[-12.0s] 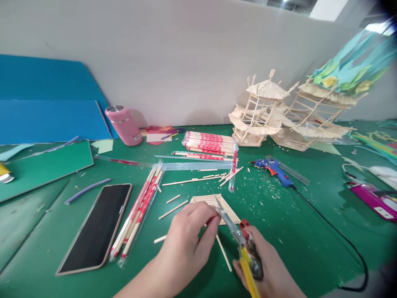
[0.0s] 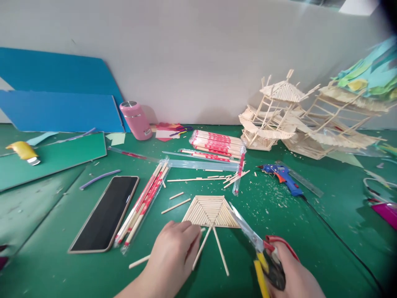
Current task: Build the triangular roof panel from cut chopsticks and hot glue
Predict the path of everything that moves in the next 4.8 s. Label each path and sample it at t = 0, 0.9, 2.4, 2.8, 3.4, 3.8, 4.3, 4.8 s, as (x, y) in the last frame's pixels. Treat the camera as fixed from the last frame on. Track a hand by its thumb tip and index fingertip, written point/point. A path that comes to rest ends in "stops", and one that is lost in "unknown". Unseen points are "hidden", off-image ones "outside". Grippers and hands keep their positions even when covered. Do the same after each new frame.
red and yellow handled scissors: (263, 250) (254, 251) hidden hidden (265, 238) (290, 226) (288, 220) (289, 222)
short cut chopstick piece: hidden (208, 227) (218, 205) (219, 207) (226, 211) hidden hidden hidden
left hand: (198, 233)/(202, 241) (217, 225)/(215, 232) (218, 203)/(217, 209) (219, 205)/(218, 210) (223, 207)/(223, 216) (201, 215)/(206, 213) (197, 219)/(206, 217) (202, 225)/(210, 223)
right hand: (268, 273)/(263, 248) (265, 264)/(266, 250) unknown

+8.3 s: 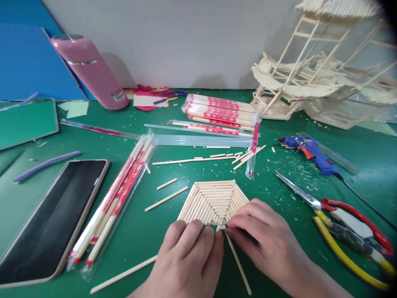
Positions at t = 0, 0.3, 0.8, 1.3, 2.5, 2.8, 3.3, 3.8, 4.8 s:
left hand: (215, 243)/(224, 242) (217, 244)/(220, 238) (219, 243)/(220, 237) (216, 243)/(220, 241) (213, 247)/(221, 237) (216, 242)/(222, 238) (230, 239)/(237, 231) (224, 240)/(232, 232) (223, 272)/(228, 284)
right hand: (232, 228)/(229, 231) (233, 228)/(230, 232) (234, 228)/(229, 232) (248, 227)/(234, 218) (302, 202)/(295, 178) (296, 203)/(310, 178) (360, 167)/(370, 153) (313, 166)/(322, 157) unknown

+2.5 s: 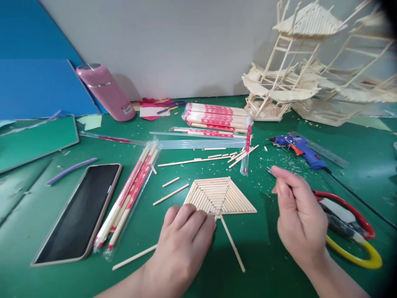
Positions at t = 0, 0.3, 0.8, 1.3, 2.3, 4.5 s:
left hand: (210, 232)/(217, 224) (211, 226)/(217, 223) (223, 222)/(229, 217) (218, 224)/(226, 219) (217, 248)/(222, 259) (212, 251)/(221, 246)
right hand: (281, 190)/(274, 170) (276, 191)/(283, 168) (338, 159)/(346, 147) (304, 162)/(311, 153) unknown

